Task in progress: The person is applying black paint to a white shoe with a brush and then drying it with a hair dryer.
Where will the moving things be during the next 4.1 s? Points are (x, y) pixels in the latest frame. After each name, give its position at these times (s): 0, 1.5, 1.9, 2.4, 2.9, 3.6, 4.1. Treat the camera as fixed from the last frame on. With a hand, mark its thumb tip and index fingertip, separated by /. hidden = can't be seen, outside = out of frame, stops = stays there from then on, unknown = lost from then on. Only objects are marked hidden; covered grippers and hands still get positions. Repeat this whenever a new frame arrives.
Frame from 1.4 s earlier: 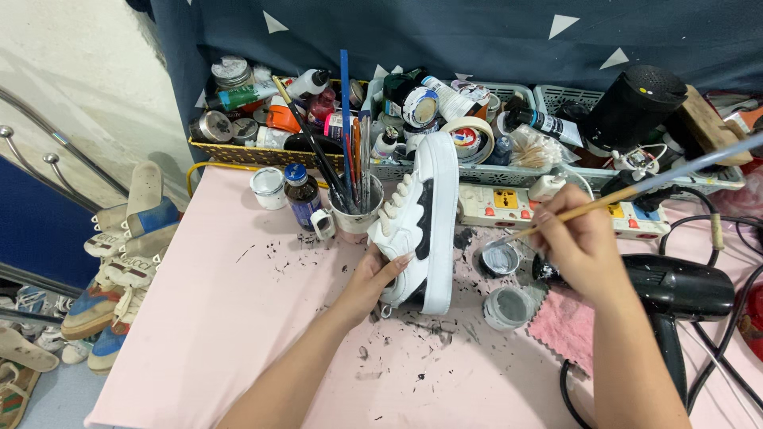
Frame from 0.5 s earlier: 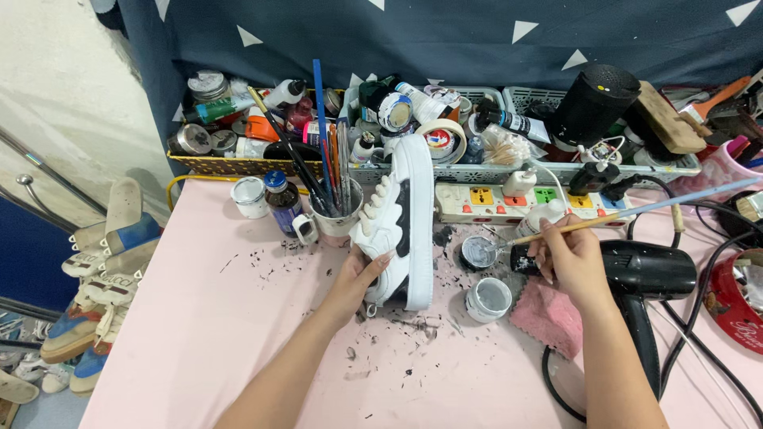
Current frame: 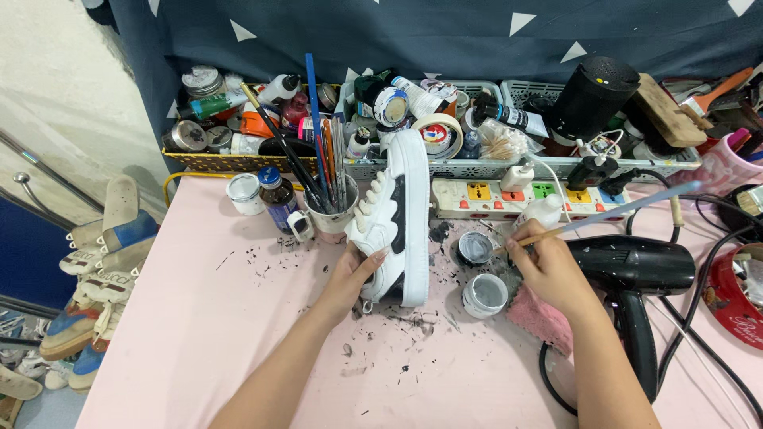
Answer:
long wooden paintbrush with blue end: (590, 219) (608, 262) (527, 353) (538, 331) (543, 340) (533, 339) (549, 335)
right hand: (508, 247)/(512, 249) (545, 239)/(554, 246) (469, 305)/(477, 308) (458, 291)/(471, 291) (470, 291)/(481, 294) (455, 314)/(465, 314) (465, 302)/(475, 310)

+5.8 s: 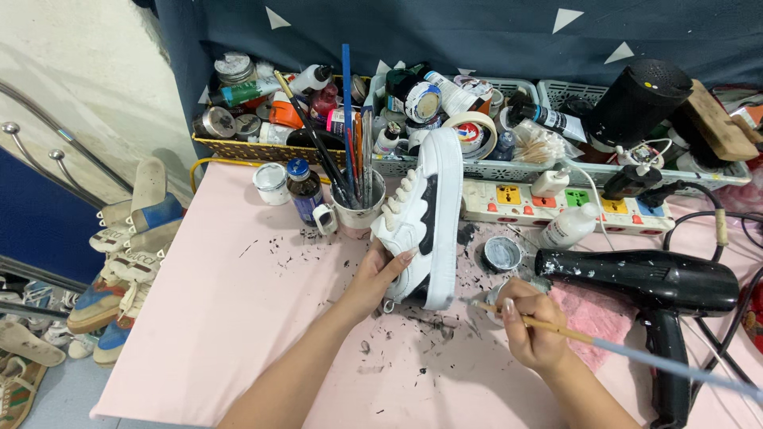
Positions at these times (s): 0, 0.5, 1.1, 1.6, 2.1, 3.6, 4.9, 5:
long wooden paintbrush with blue end: (591, 341) (570, 353) (583, 351) (577, 369) (606, 336) (589, 274) (576, 266) (591, 250)
right hand: (506, 301)/(516, 309) (486, 317)/(497, 325) (483, 313)/(494, 320) (488, 322)/(502, 331) (498, 295)/(509, 306) (502, 240)/(506, 241) (494, 222)/(504, 227) (494, 225)/(505, 231)

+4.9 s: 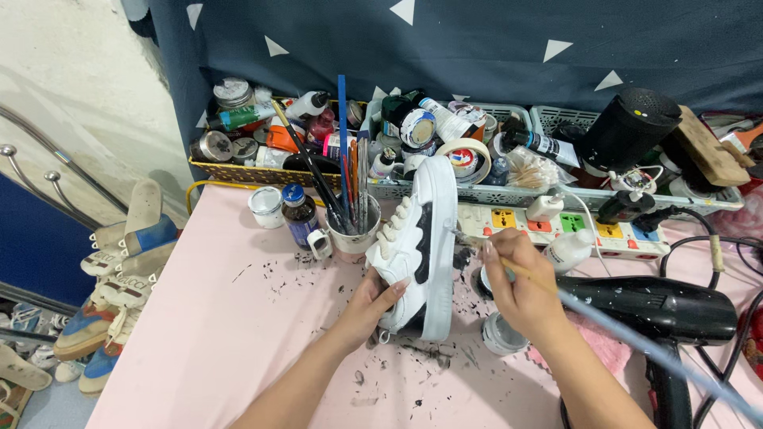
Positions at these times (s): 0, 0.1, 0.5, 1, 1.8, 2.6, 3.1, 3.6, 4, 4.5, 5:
white sneaker with black patches: (420, 247) (420, 248) (420, 250) (418, 256) (414, 274) (411, 273) stops
long wooden paintbrush with blue end: (570, 300) (585, 283) (565, 304) (646, 216) (574, 216) (598, 214) (582, 301) (576, 303) (587, 290) (589, 290) (570, 294)
left hand: (403, 284)/(396, 256) (403, 283)/(397, 258) (403, 285)/(396, 258) (393, 289)/(393, 261) (386, 299)/(389, 268) (383, 293)/(386, 268) stops
right hand: (489, 253)/(498, 258) (489, 256)/(499, 263) (490, 249)/(494, 250) (577, 227)/(581, 237) (518, 258)/(526, 259) (528, 256)/(532, 257) (493, 279)/(506, 274) (485, 284)/(498, 276) (495, 277)/(506, 273) (495, 275)/(503, 267) (487, 262)/(501, 264)

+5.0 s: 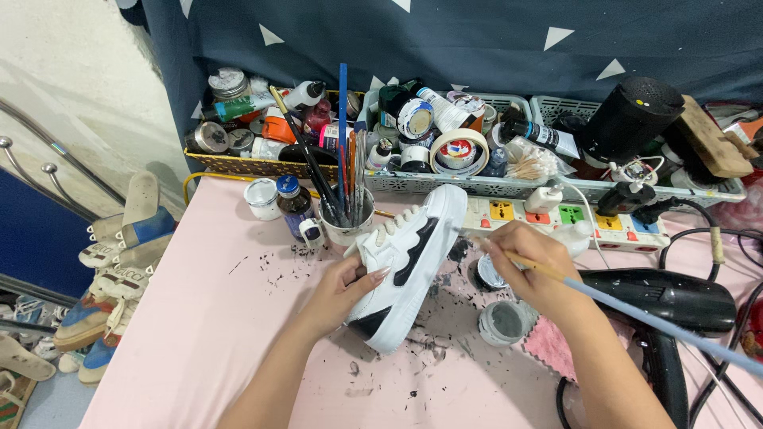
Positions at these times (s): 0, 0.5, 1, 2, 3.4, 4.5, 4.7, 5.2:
white sneaker with black patches: (407, 265) (407, 265) (408, 265) (409, 265) (411, 263) (415, 267) (412, 273) (399, 291)
long wooden paintbrush with blue end: (572, 284) (574, 277) (598, 270) (584, 242) (602, 265) (640, 232) (613, 263) (672, 278)
left hand: (382, 277)/(386, 257) (383, 277)/(388, 255) (383, 279)/(387, 259) (383, 279)/(388, 258) (381, 280)/(385, 259) (387, 291)/(392, 265) (385, 289)/(391, 266) (377, 293)/(386, 277)
right hand: (489, 251)/(503, 253) (495, 239)/(506, 242) (510, 234)/(517, 236) (500, 251)/(506, 255) (510, 252)/(519, 262) (549, 248)/(556, 252) (528, 269)/(533, 267) (575, 259)/(578, 272)

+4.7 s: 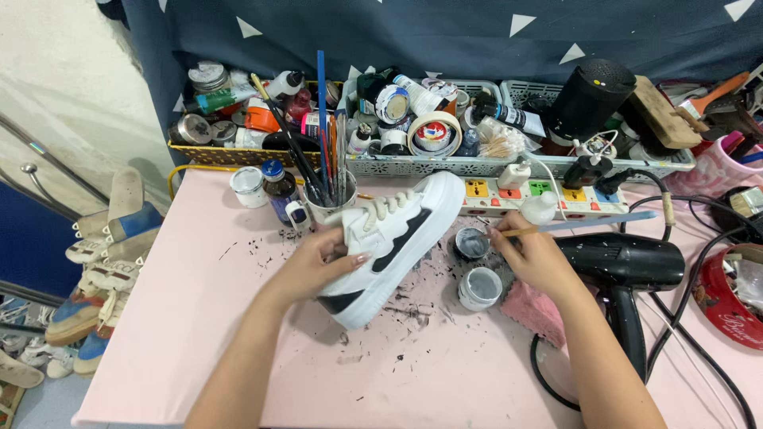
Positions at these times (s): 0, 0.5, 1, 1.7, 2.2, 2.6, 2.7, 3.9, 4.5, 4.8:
white sneaker with black patches: (389, 247) (378, 262) (378, 264) (378, 262) (379, 263) (378, 263) (378, 263) (376, 264) (399, 283) (397, 281)
long wooden paintbrush with blue end: (566, 224) (613, 228) (597, 293) (566, 326) (556, 339) (592, 299) (587, 307) (532, 352) (561, 333) (527, 326)
left hand: (364, 262)/(369, 242) (356, 265)/(364, 251) (345, 269)/(357, 249) (347, 266)/(356, 249) (347, 265)/(358, 247) (346, 266)/(357, 247) (346, 266)/(357, 248) (345, 265)/(356, 248) (375, 281)/(384, 264) (373, 282)/(381, 263)
right hand: (494, 237)/(499, 235) (534, 223)/(537, 234) (508, 257)/(518, 266) (495, 267)/(507, 273) (489, 272)/(503, 284) (506, 260)/(513, 267) (515, 256)/(523, 264) (473, 294)/(484, 303) (536, 305)/(537, 291) (522, 304)/(512, 290)

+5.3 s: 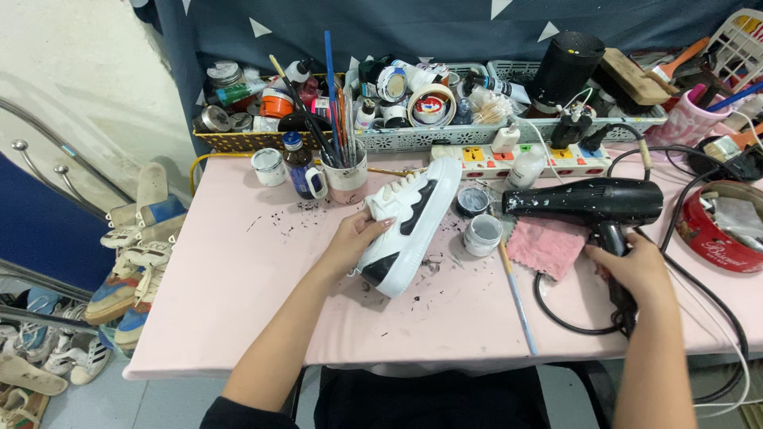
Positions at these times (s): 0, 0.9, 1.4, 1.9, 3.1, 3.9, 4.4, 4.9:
black hair dryer: (600, 201) (547, 171) (551, 192) (561, 188) (580, 90) (551, 107) (565, 90) (545, 60)
right hand: (591, 252)/(607, 250) (564, 239)/(574, 196) (568, 250)/(577, 219) (578, 244)/(589, 218) (588, 148)/(605, 120) (578, 156)/(580, 116) (584, 144)/(596, 106) (573, 113)/(579, 72)

